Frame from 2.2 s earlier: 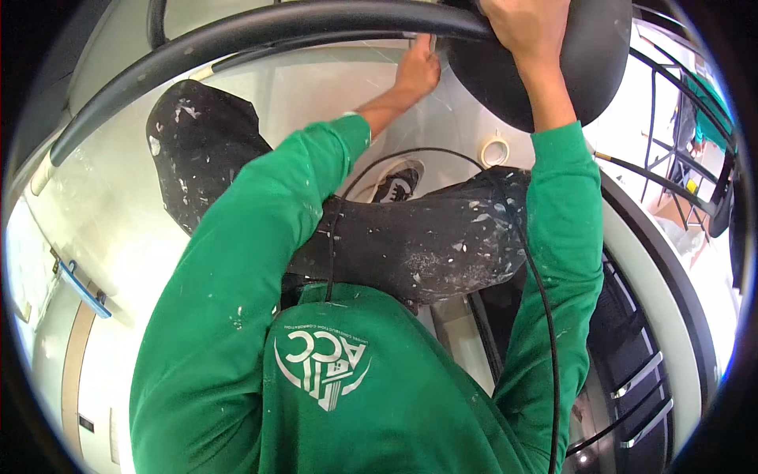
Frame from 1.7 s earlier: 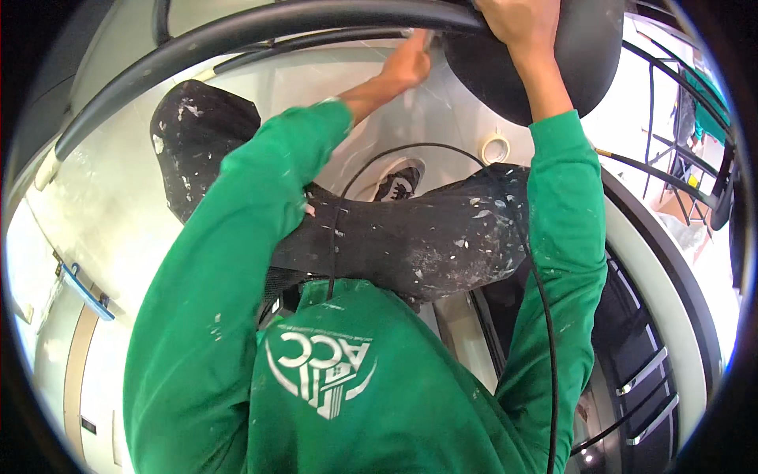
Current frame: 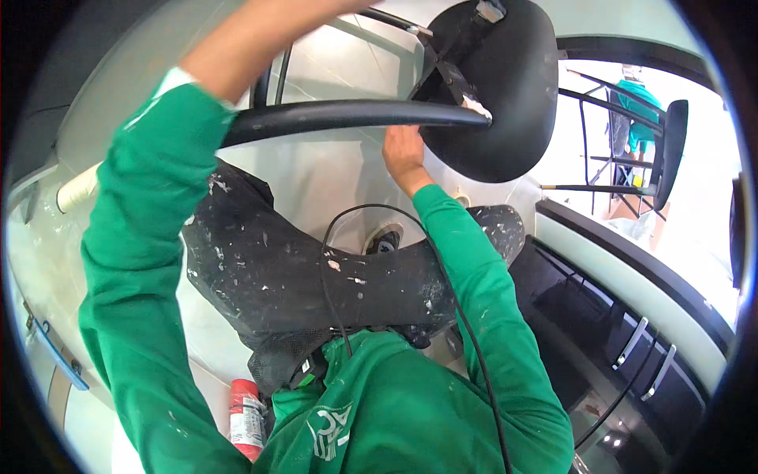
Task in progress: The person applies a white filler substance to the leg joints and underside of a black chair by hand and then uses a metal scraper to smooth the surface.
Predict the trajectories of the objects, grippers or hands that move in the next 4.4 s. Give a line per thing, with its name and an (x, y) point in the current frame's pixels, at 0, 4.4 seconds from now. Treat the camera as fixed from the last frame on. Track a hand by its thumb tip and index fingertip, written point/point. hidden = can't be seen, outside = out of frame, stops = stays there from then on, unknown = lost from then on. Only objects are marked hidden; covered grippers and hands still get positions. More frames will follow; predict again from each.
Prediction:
right hand: (391, 135)/(394, 123) (382, 113)/(417, 107)

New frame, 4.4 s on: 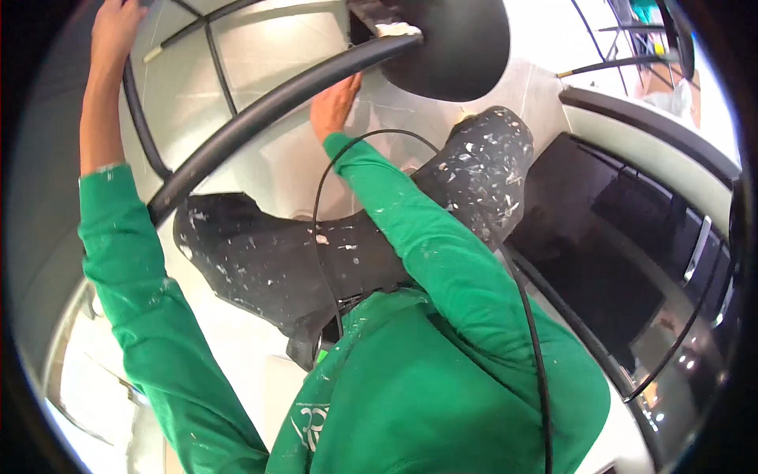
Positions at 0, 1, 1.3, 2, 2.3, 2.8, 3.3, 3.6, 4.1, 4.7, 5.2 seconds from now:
flat gray scraper: hidden (389, 76) (385, 75) (391, 75) (386, 75) (377, 70) (291, 107) (305, 102) (326, 95) (351, 88) (375, 115)
left hand: outside outside outside outside outside outside (118, 11)/outside (127, 0)/outside outside outside (126, 2)/outside
right hand: (328, 85)/(357, 60) (347, 71)/(392, 61) (336, 75)/(376, 60) (346, 70)/(389, 57) (346, 72)/(387, 58) (335, 91)/(374, 70) (296, 138)/(295, 103) (344, 98)/(337, 69) (337, 87)/(338, 62) (345, 92)/(348, 63) (393, 134)/(377, 104)

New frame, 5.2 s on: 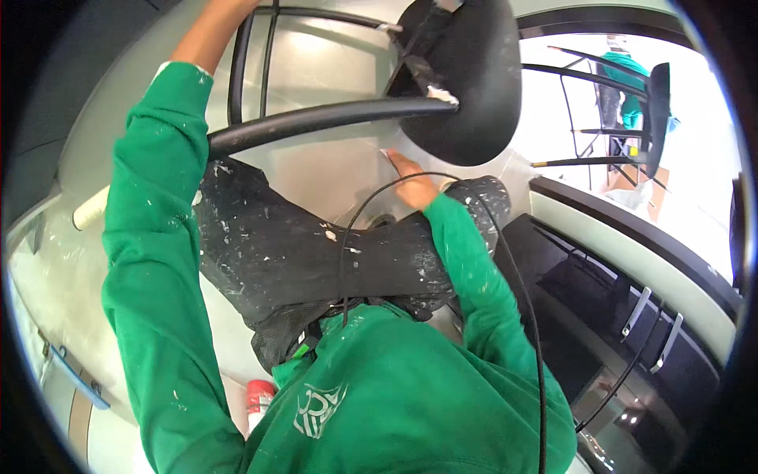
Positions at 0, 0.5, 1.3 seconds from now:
flat gray scraper: (387, 158) (486, 178) (503, 197)
left hand: outside outside (267, 10)/outside
right hand: (397, 178)/(391, 150) (476, 198)/(492, 164) (491, 207)/(494, 176)

